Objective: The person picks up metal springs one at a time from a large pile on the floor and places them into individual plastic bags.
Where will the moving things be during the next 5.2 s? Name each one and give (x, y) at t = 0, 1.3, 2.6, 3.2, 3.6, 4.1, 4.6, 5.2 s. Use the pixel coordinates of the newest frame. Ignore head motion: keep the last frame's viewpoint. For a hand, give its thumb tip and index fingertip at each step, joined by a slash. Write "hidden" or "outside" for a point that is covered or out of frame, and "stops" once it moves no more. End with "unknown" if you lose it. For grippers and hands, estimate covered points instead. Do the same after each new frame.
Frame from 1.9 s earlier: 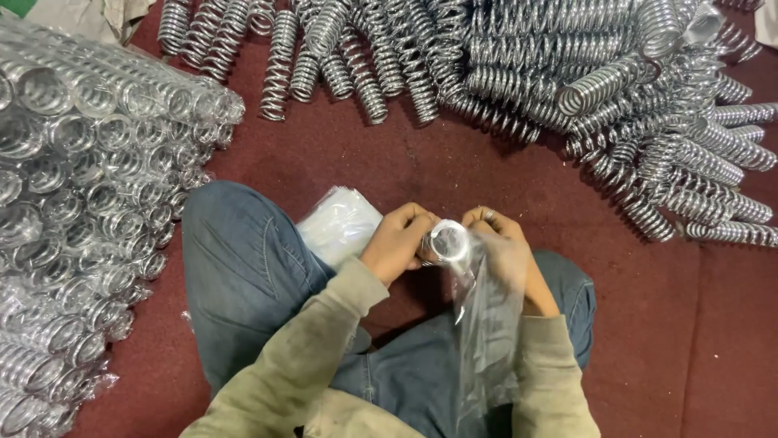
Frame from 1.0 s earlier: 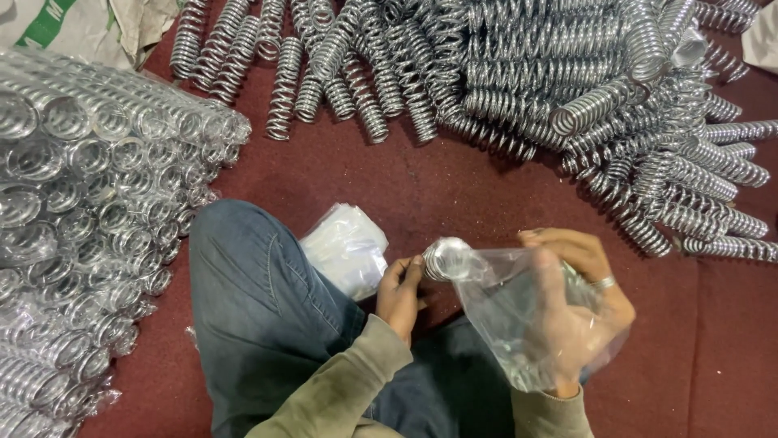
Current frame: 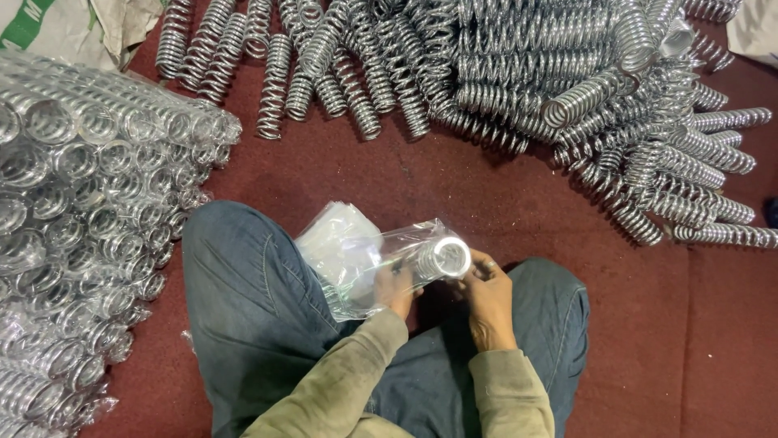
chrome coil spring: (440, 259) (441, 235) (228, 272) outside hidden hidden hidden hidden
clear plastic bag: (387, 268) (445, 229) (220, 264) outside hidden hidden hidden hidden
chrome coil spring: (583, 97) (583, 97) (583, 97) (566, 100) (580, 133) (503, 205) (424, 253) (433, 251)
clear plastic bag: hidden hidden hidden hidden hidden hidden (372, 212) (432, 373)
left hand: (410, 261)/(411, 259) (436, 280)/(419, 259) (269, 339)/(188, 279) unknown
right hand: (456, 267)/(457, 254) (419, 295)/(432, 262) (333, 297)/(312, 302) (550, 124)/(559, 132) (560, 144)/(550, 150) (451, 274)/(464, 241) (405, 272)/(433, 231) (469, 313)/(471, 308)

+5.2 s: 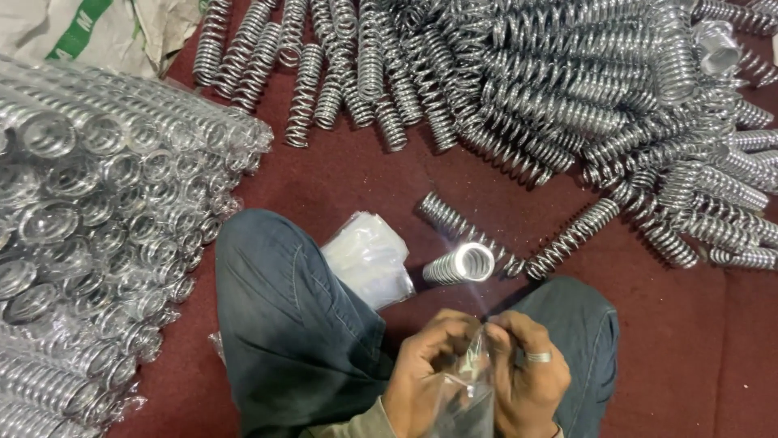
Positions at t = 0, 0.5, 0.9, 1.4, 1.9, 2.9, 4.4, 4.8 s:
chrome coil spring: (459, 265) (459, 265) (460, 266) (461, 263) (415, 278) (246, 278) hidden hidden
clear plastic bag: (462, 389) (437, 322) (458, 290) (461, 248) (415, 275) (234, 272) hidden hidden
chrome coil spring: (469, 234) (469, 234) (469, 234) (469, 234) (469, 234) (469, 234) (458, 288) (464, 279)
clear plastic bag: hidden hidden hidden hidden hidden hidden (409, 258) (423, 352)
left hand: (483, 356)/(478, 341) (450, 272)/(451, 283) (440, 247)/(440, 257) (429, 280)/(432, 255) (437, 337)/(399, 282) (309, 338)/(204, 260) (398, 234)/(407, 220) (426, 311)/(413, 287)
right hand: (502, 330)/(503, 325) (486, 297)/(482, 301) (470, 256)/(463, 262) (464, 284)/(471, 261) (437, 330)/(433, 287) (336, 405)/(348, 323) (428, 281)/(466, 231) (464, 340)/(449, 302)

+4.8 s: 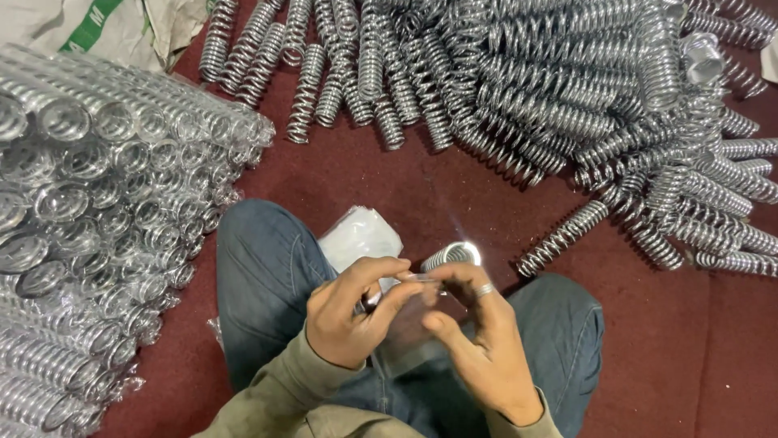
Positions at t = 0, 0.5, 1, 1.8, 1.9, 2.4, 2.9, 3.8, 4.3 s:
chrome coil spring: (452, 258) (452, 258) (452, 258) (453, 262) (452, 264) (440, 260) (427, 311) outside hidden
clear plastic bag: (411, 322) (429, 371) (460, 333) (459, 252) (457, 256) (442, 259) (432, 303) outside hidden
chrome coil spring: (563, 237) (563, 237) (563, 237) (563, 237) (563, 237) (563, 237) (563, 237) (535, 259) (543, 227)
left hand: (415, 286)/(404, 263) (431, 334)/(429, 339) (446, 249)/(445, 258) (419, 260)/(423, 252) (427, 280)/(435, 251) (452, 329)/(429, 270) (490, 325)/(483, 325) outside (155, 293)/(131, 275)
right hand: (448, 309)/(437, 279) (459, 326)/(465, 331) (476, 251)/(474, 255) (455, 272)/(462, 259) (459, 280)/(463, 256) (449, 303)/(453, 270) (482, 326)/(491, 268) (510, 280)/(520, 250) (488, 250)/(512, 237)

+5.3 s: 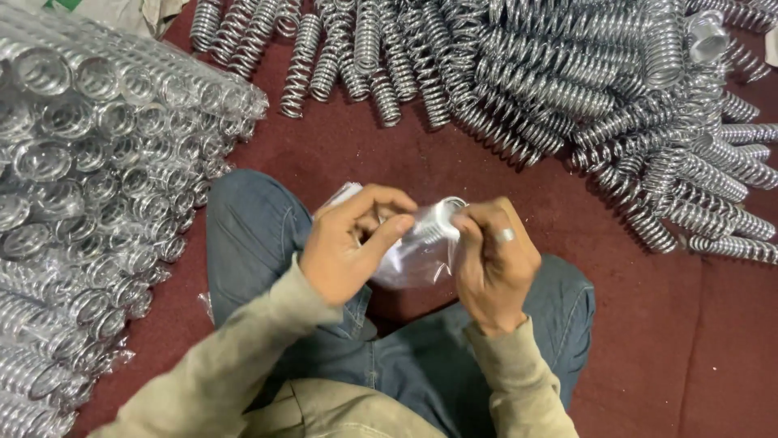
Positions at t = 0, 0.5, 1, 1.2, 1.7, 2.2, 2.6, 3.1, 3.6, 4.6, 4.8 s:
chrome coil spring: (438, 219) (438, 219) (443, 215) (442, 223) (442, 222) (446, 214) (450, 191) (436, 285) (415, 273) hidden hidden
clear plastic bag: (419, 249) (425, 339) (459, 227) (432, 235) (458, 211) (451, 205) (455, 182) (436, 285) (415, 268) hidden hidden
left hand: (404, 215)/(417, 212) (415, 262)/(424, 289) (431, 197)/(431, 210) (418, 214)/(413, 224) (415, 209)/(409, 219) (416, 241)/(416, 209) (438, 252)/(422, 223) (455, 277)/(469, 265) (394, 316)/(375, 277) (189, 230)/(172, 212) (338, 233)/(326, 216)
right hand: (452, 211)/(449, 215) (455, 281)/(455, 289) (463, 213)/(457, 221) (438, 224)/(437, 217) (438, 239)/(454, 189) (479, 230)/(486, 206) (417, 272)/(448, 226) (444, 293)/(438, 285) (443, 313)/(421, 267) (460, 164)/(486, 128) (452, 205)/(458, 172)

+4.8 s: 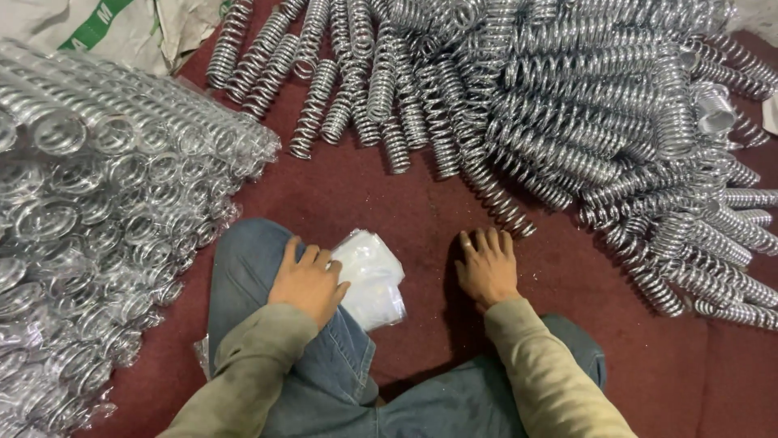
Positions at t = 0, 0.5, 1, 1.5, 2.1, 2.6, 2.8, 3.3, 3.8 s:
chrome coil spring: (498, 201) (464, 205) (447, 312) (465, 323) (465, 323) (465, 323) (456, 310) (454, 307) (455, 272)
clear plastic bag: hidden hidden (381, 248) (437, 392) (429, 435) (461, 374) (454, 338) (461, 298) (458, 262)
left hand: (345, 288)/(334, 269) (353, 277)/(351, 273) (362, 237)/(373, 227) (445, 359)/(450, 332) (455, 410)/(465, 411) (460, 302)/(462, 306) (435, 287)/(439, 292) (417, 295)/(417, 288) (445, 328)/(428, 289)
right hand: (460, 260)/(468, 227) (450, 265)/(446, 248) (446, 283)/(451, 289) (483, 371)/(494, 339) (495, 376)/(487, 395) (491, 303)/(488, 309) (467, 302)/(461, 305) (438, 309)/(446, 289) (427, 346)/(453, 300)

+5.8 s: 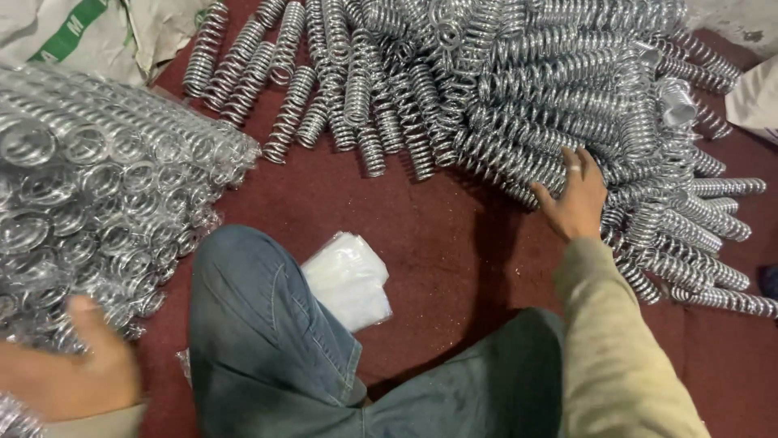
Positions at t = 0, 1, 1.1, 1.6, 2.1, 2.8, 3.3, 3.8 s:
chrome coil spring: hidden (436, 279) (434, 284) (440, 299) (440, 299) (439, 280) (441, 287) (425, 290)
clear plastic bag: hidden hidden (355, 272) (409, 371) (401, 424) (457, 305) (439, 293) (425, 285)
right hand: (530, 194)/(554, 162) (401, 305)/(420, 279) (401, 310)/(432, 278) (444, 358)/(464, 325) (469, 354)/(470, 365) (439, 296)/(448, 279) (449, 307)/(448, 283) (429, 348)/(437, 304)

